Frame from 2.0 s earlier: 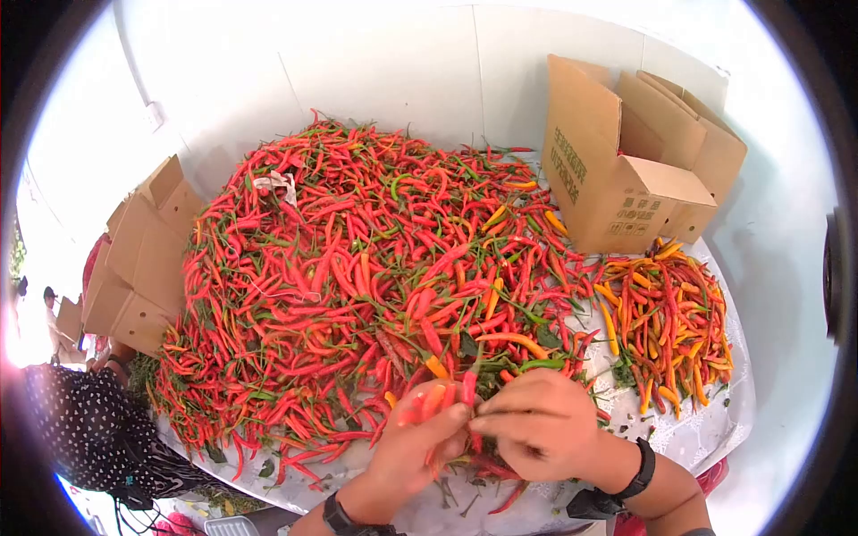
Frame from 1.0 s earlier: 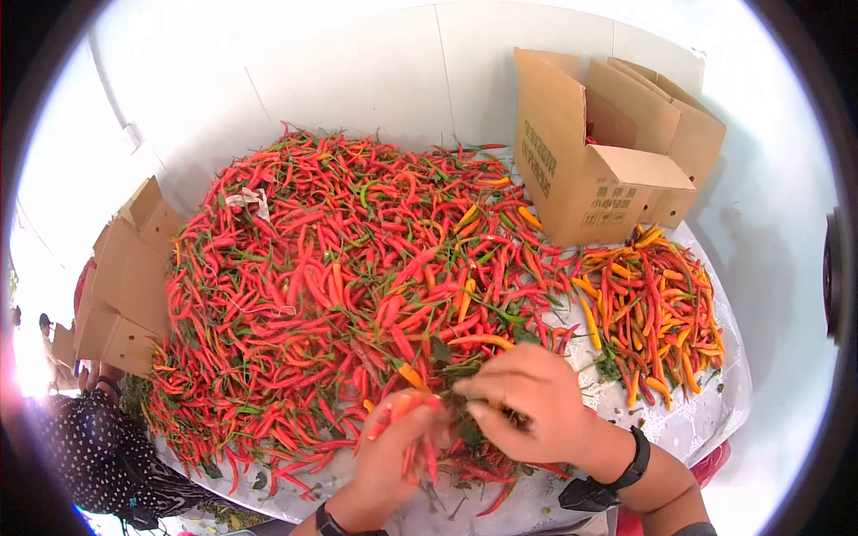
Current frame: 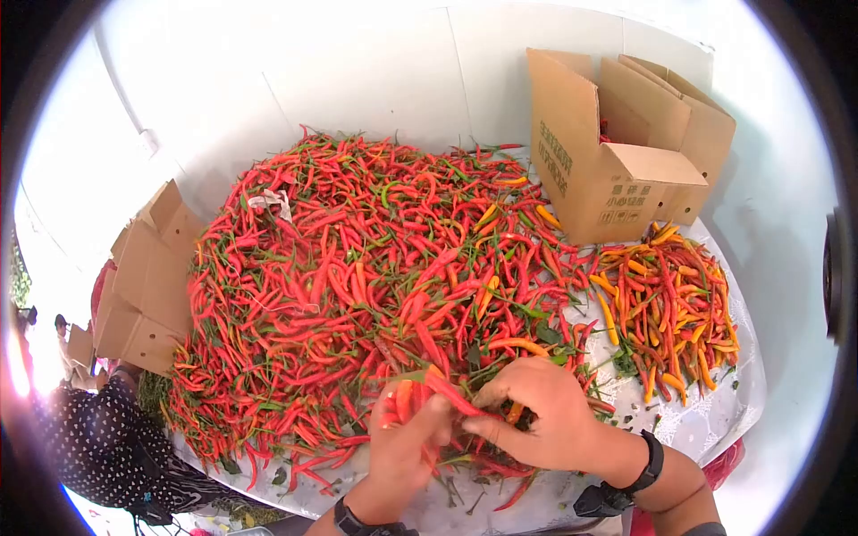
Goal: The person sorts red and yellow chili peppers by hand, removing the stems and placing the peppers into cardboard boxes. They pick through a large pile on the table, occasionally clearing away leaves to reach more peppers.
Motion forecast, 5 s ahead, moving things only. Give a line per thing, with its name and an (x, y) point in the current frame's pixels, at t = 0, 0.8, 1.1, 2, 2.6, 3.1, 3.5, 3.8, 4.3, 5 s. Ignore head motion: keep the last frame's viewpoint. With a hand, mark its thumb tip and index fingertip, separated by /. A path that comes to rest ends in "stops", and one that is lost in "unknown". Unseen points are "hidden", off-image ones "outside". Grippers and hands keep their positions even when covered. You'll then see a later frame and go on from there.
bunch of red chili peppers: (408, 402) (459, 429) (459, 428) (400, 408) (387, 403) (394, 407) (388, 404) (448, 429) (451, 427) (395, 402)
red chili pepper: (453, 395) (457, 426) (454, 425) hidden hidden hidden hidden hidden hidden hidden
orange-red chili pepper: hidden hidden hidden (491, 374) (491, 374) (494, 358) (481, 435) (457, 428) (460, 428) hidden
curved orange chili pepper: (519, 344) (519, 344) (519, 344) (517, 344) (506, 299) stops
left hand: (439, 397)/(435, 381) (496, 436)/(485, 420) (491, 431)/(483, 419) (409, 396)/(424, 391) (405, 391)/(408, 383) (417, 396)/(419, 389) (414, 384)/(418, 381) (492, 433)/(485, 419) (488, 431)/(484, 429) (419, 395)/(420, 387)
right hand: (473, 427)/(485, 402) (488, 409)/(513, 408) (496, 380)/(509, 402) (528, 360)/(521, 327) (528, 353)/(524, 339) (532, 352)/(535, 342) (511, 406)/(517, 397) (497, 420)/(503, 409) (500, 415)/(511, 408) (520, 398)/(508, 384)

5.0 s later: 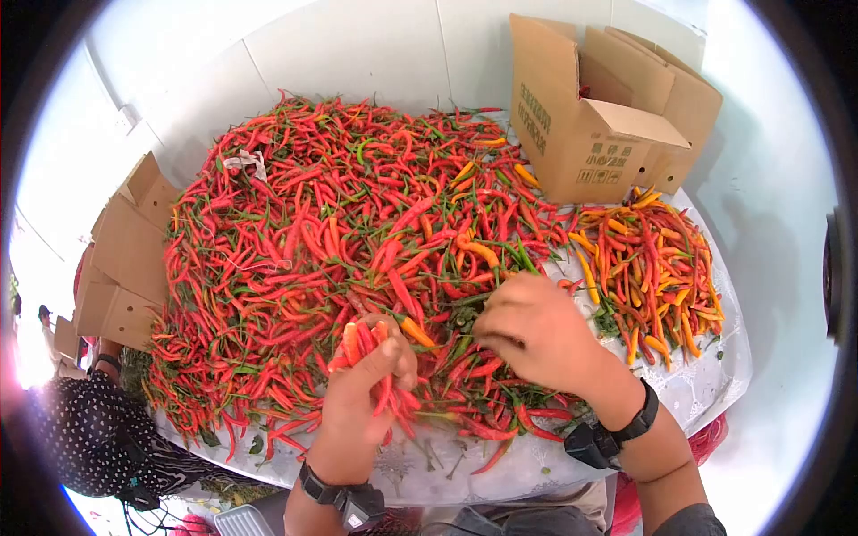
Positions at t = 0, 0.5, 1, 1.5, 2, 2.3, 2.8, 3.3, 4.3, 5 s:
bunch of red chili peppers: (365, 351) (359, 346) (357, 347) (398, 363) (402, 364) (413, 367) (415, 374) (369, 354) (413, 374) (401, 368)
red chili pepper: hidden hidden (468, 333) (449, 355) (450, 387) (439, 391) hidden hidden hidden hidden
left hand: (390, 342)/(391, 335) (365, 322)/(384, 327) (373, 324)/(386, 329) (434, 369)/(423, 345) (430, 364)/(426, 342) (451, 375)/(445, 348) (445, 378)/(444, 358) (407, 359)/(394, 337) (452, 386)/(445, 362) (423, 358)/(433, 347)
right hand: (497, 352)/(484, 336) (501, 336)/(489, 320) (493, 331)/(484, 310) (485, 331)/(488, 303) (467, 355)/(465, 335) (465, 353)/(468, 342) (491, 314)/(479, 321) (496, 371)/(498, 353) (467, 368)/(473, 362) (514, 301)/(507, 302)

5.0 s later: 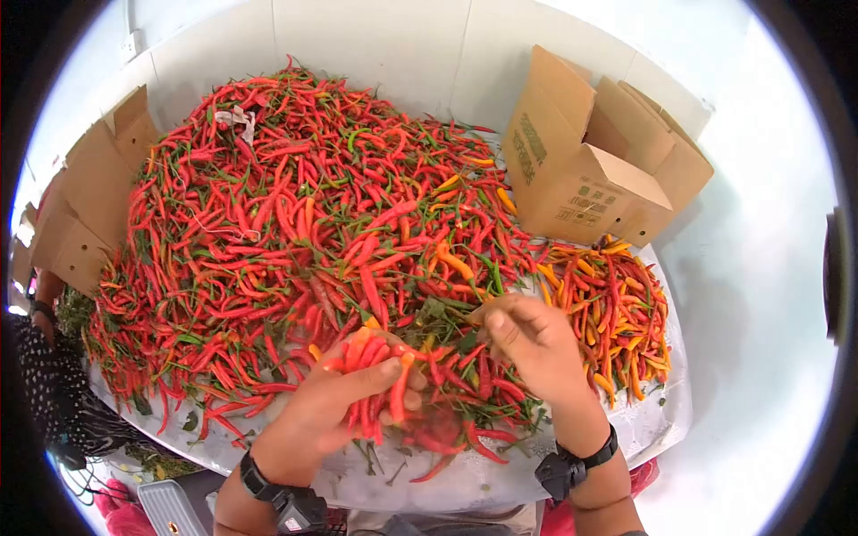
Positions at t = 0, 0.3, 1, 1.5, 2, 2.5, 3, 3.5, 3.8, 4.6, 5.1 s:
bunch of red chili peppers: (365, 367) (409, 379) (578, 358) (632, 332) (654, 300) (657, 303) (647, 311) (658, 311) (660, 314) (635, 312) (632, 307)
orange-red chili pepper: (399, 386) (438, 363) hidden hidden hidden hidden hidden hidden hidden hidden hidden
left hand: (391, 361)/(399, 351) (387, 327)/(428, 338) (567, 314)/(599, 314) (626, 287)/(641, 288) (627, 266)/(648, 267) (638, 263)/(659, 258) (633, 271)/(652, 268) (649, 269)/(659, 263) (650, 269)/(668, 269) (611, 266)/(643, 258) (614, 262)/(640, 253)
right hand: (487, 319)/(478, 319) (460, 345)/(448, 343) (605, 345)/(611, 334) (674, 306)/(675, 296) (672, 314)/(677, 282) (684, 288)/(687, 268) (666, 300)/(670, 289) (682, 297)/(682, 293) (676, 305)/(676, 300) (661, 312)/(661, 307) (654, 318)/(657, 305)

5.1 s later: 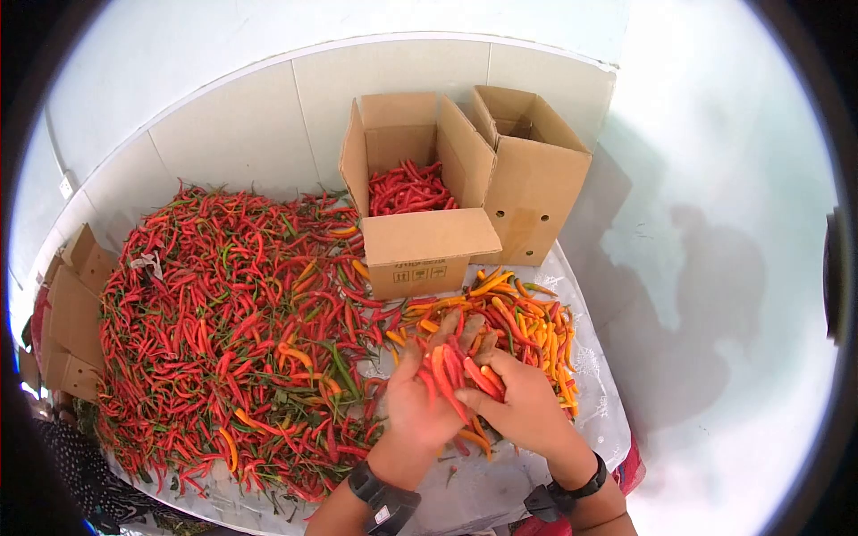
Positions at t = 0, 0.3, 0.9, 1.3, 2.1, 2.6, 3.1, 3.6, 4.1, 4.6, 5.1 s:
bunch of red chili peppers: (445, 378) (443, 375) (443, 364) (438, 368) (422, 192) hidden hidden hidden hidden hidden hidden
small handful of orange-red chili peppers: (485, 381) (493, 363) (459, 380) (529, 353) (565, 355) (560, 340) (509, 311) hidden hidden hidden hidden
orange chili pepper: hidden hidden hidden hidden hidden hidden hidden hidden (288, 387) (268, 443) (263, 457)
left hand: (412, 337)/(456, 314) (411, 338)/(453, 315) (408, 338)/(449, 318) (407, 339)/(439, 316) (467, 202)/(461, 171) (448, 182)/(418, 137) (221, 429)/(206, 380) (235, 419)/(232, 411) (261, 437)/(257, 426) (280, 455)/(268, 433) (262, 441)/(267, 431)
right hand: (466, 391)/(482, 370) (475, 373)/(489, 348) (446, 397)/(467, 379) (529, 346)/(517, 341) (568, 343)/(549, 339) (584, 333)/(552, 314) (522, 327)/(521, 300) (372, 397)/(363, 380) (316, 388)/(304, 376) (270, 437)/(274, 434) (271, 420)/(277, 427)

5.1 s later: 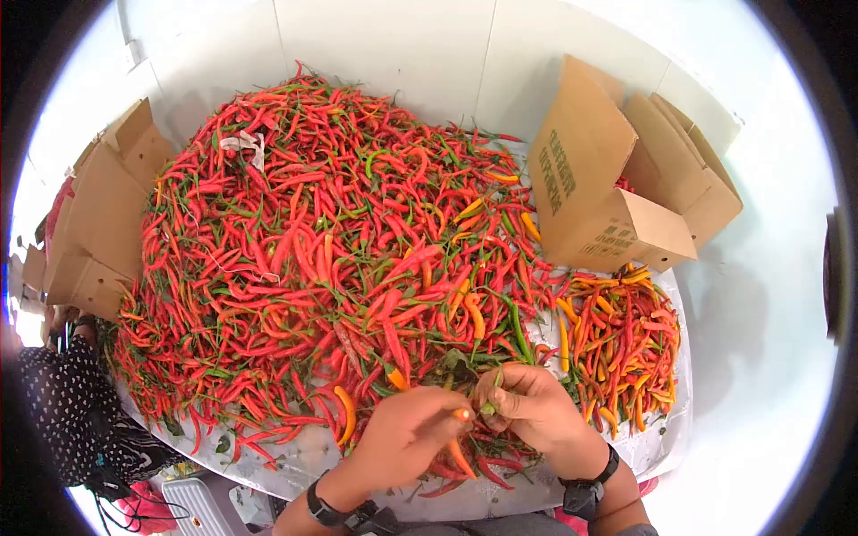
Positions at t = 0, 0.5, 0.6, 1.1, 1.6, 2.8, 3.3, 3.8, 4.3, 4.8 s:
orange chili pepper: (459, 442) (412, 385) (393, 393) hidden hidden hidden hidden hidden hidden hidden
curved orange chili pepper: (476, 316) (458, 356) (454, 365) (433, 407) (348, 373) hidden hidden hidden hidden hidden
yellow-orange chili pepper: (397, 379) hidden hidden hidden hidden (425, 402) (441, 423) (386, 378) (401, 384) hidden
yellow chili pepper: (459, 297) (459, 297) (459, 297) (459, 297) (459, 297) (459, 297) (459, 297) (449, 329) (438, 363) (426, 399)
bunch of yellow-orange chili peppers: hidden hidden hidden hidden (368, 389) (408, 406) (425, 424) (369, 385) (384, 392) (393, 387)
left hand: (462, 421)/(465, 408) (423, 390)/(422, 370) (424, 399)/(424, 383) (457, 420)/(449, 395) (371, 379)/(386, 369) (434, 422)/(437, 402) (448, 438)/(442, 425) (399, 389)/(397, 390) (412, 396)/(409, 400) (413, 388)/(423, 375)
right hand: (494, 395)/(485, 403) (492, 348)/(481, 336) (497, 347)/(488, 337) (462, 404)/(466, 395) (496, 362)/(511, 342) (434, 402)/(448, 392) (454, 405)/(453, 406) (474, 307)/(459, 292) (486, 311)/(471, 299) (452, 424)/(435, 421)

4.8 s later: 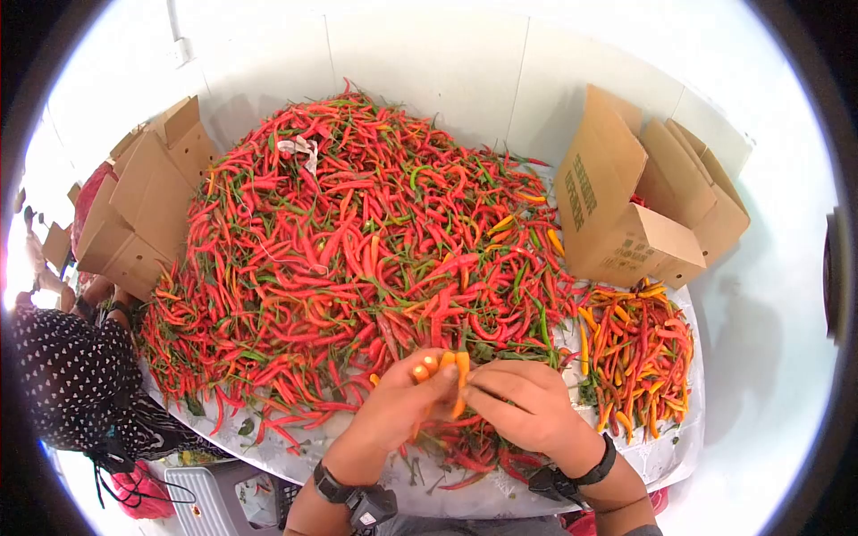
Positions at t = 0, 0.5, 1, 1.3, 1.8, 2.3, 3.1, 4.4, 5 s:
curved yellow chili pepper: (382, 396) (382, 396) (382, 396) (382, 396) (406, 406) (435, 415) hidden hidden hidden
bunch of yellow-orange chili peppers: (432, 368) (446, 388) (436, 387) (322, 341) (317, 345) (426, 377) (683, 355) hidden hidden
left hand: (452, 367)/(460, 359) (474, 393)/(476, 380) (467, 400)/(464, 394) (341, 338)/(345, 331) (338, 334)/(340, 337) (436, 370)/(446, 367) (692, 333)/(684, 325) (446, 358)/(453, 346) (480, 413)/(481, 395)
right hand: (485, 401)/(472, 393) (482, 384)/(485, 370) (485, 368)/(478, 375) (471, 377)/(469, 358) (378, 393)/(378, 381) (462, 393)/(474, 367) (573, 414)/(576, 394) (485, 410)/(490, 394) (479, 411)/(482, 401)

